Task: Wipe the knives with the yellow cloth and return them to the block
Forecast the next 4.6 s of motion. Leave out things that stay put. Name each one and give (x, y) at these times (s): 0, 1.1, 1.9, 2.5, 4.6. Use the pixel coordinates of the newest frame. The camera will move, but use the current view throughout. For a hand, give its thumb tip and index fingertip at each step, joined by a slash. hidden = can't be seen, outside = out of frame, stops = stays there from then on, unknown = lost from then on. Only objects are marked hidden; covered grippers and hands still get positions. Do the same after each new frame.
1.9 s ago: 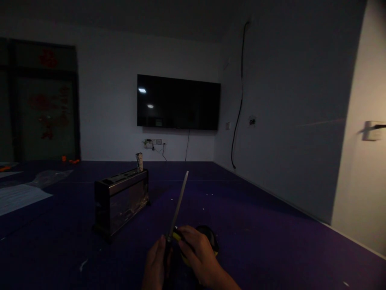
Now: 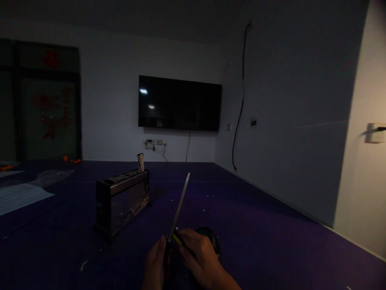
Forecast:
black-handled knife: (174, 225) (180, 225) (183, 225) (183, 225) (107, 148)
left hand: (169, 238)/(173, 250) (173, 240)/(174, 244) (172, 243)/(173, 240) (173, 244)/(174, 240) (108, 125)/(109, 140)
right hand: (181, 250)/(171, 244) (182, 249)/(176, 252) (182, 247)/(175, 249) (183, 247)/(177, 250) (183, 247)/(178, 245)

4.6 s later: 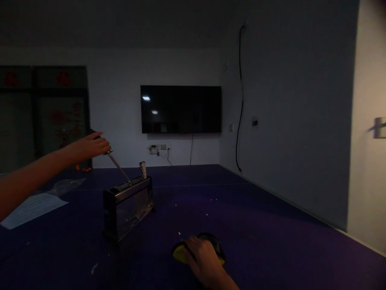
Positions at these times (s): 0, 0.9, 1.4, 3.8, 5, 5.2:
black-handled knife: (112, 159) (130, 167) hidden (130, 171) stops
left hand: (110, 140)/(112, 152) (131, 177)/(132, 182) unknown
right hand: (185, 251)/(181, 249) (183, 256)/(179, 254) (182, 257)/(179, 255) (164, 209)/(164, 207) (180, 226)/(184, 241) (178, 228)/(182, 242)

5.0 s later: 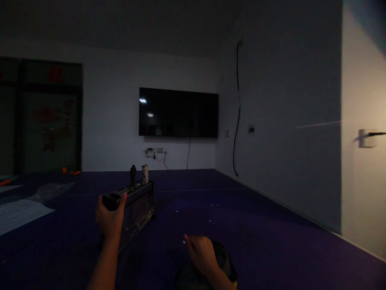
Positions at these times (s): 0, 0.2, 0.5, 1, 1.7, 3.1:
black-handled knife: (133, 176) (133, 175) (134, 174) (136, 168) (180, 164) (241, 176)
black and steel knife block: (130, 215) (131, 212) (133, 212) (135, 207) (183, 209) (247, 212)
left hand: (125, 194)/(100, 197) (123, 194)/(101, 197) (121, 194)/(100, 198) (120, 189)/(102, 190) (156, 184)/(153, 177) (147, 185)/(146, 187)
right hand: (186, 236)/(190, 252) (184, 237)/(188, 253) (182, 239)/(185, 253) (190, 225)/(188, 215) (202, 194)/(208, 177) (244, 202)/(271, 202)

